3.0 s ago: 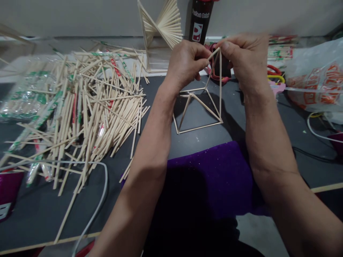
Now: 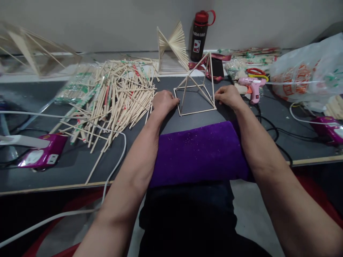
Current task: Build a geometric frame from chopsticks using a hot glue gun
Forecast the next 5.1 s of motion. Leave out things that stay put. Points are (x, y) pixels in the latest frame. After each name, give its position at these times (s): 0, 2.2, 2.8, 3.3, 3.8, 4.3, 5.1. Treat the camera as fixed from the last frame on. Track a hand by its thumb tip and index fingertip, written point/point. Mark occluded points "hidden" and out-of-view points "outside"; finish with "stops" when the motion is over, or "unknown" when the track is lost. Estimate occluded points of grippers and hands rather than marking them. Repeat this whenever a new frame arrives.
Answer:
left hand: (176, 101)/(174, 102) (171, 93)/(171, 93) (173, 93)/(173, 90) stops
right hand: (215, 98)/(214, 98) (220, 55)/(222, 57) (204, 90)/(204, 86) stops

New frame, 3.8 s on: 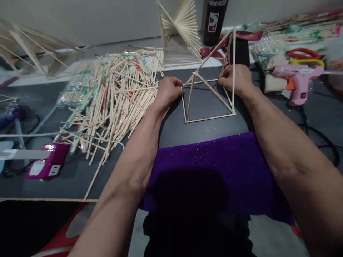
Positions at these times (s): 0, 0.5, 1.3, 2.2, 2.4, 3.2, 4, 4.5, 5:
left hand: (180, 93)/(183, 87) (180, 92)/(183, 87) (180, 90)/(183, 86) (182, 90)/(183, 89) (183, 89)/(183, 91) (178, 94)/(180, 91) (180, 100)/(178, 99) (178, 106)/(181, 105) (180, 113)/(185, 113)
right hand: (222, 82)/(220, 81) (221, 81)/(220, 81) (222, 81)/(219, 80) (221, 82)/(219, 80) (222, 82)/(219, 81) (244, 72)/(241, 75) (237, 98)/(234, 98) (241, 86)/(234, 84) (234, 81)/(225, 78)

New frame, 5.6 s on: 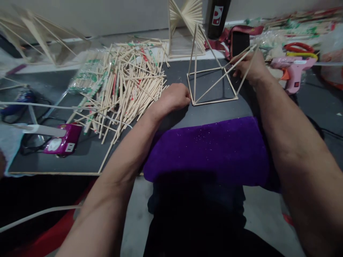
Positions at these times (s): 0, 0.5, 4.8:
left hand: (184, 100)/(189, 101) (180, 101)/(182, 100) outside/(240, 4)
right hand: (233, 67)/(230, 63) (293, 25)/(297, 14) (268, 64)/(268, 69)

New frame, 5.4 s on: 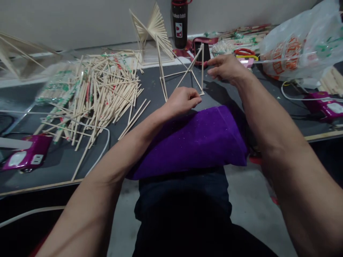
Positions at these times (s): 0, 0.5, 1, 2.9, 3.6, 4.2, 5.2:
left hand: (197, 101)/(197, 106) (196, 103)/(198, 108) (194, 107)/(197, 110) (185, 109)/(189, 103) (189, 116)/(194, 110) (190, 117)/(195, 114) (188, 105)/(194, 96)
right hand: (207, 76)/(207, 69) (193, 71)/(198, 67) (222, 76)/(223, 74) unknown

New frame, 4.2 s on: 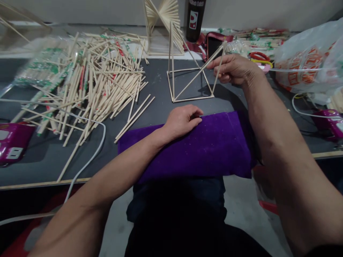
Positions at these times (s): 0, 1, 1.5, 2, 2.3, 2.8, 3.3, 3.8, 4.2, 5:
left hand: (197, 120)/(202, 117) (195, 107)/(202, 97) (194, 99)/(196, 101) (195, 97)/(196, 99) (196, 97)/(196, 98) (193, 97)/(194, 99) (187, 101)/(187, 103) (186, 103)/(186, 107) stops
right hand: (211, 75)/(207, 69) (227, 92)/(222, 93) (219, 102)/(218, 105) (226, 109)/(224, 112) (223, 125)/(218, 129) (215, 162)/(216, 169) (231, 72)/(229, 69) (207, 58)/(206, 29) (191, 59)/(187, 36) (233, 89)/(234, 97)

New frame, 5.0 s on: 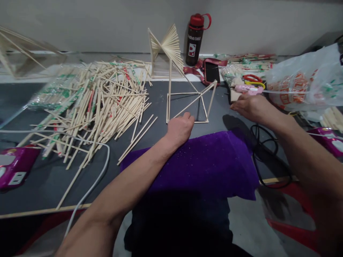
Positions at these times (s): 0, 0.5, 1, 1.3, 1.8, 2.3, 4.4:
right hand: (232, 109)/(233, 115) (234, 75)/(229, 47) (198, 76)/(197, 76) (225, 82)/(221, 81) (225, 141)/(226, 144) (227, 112)/(221, 100) outside

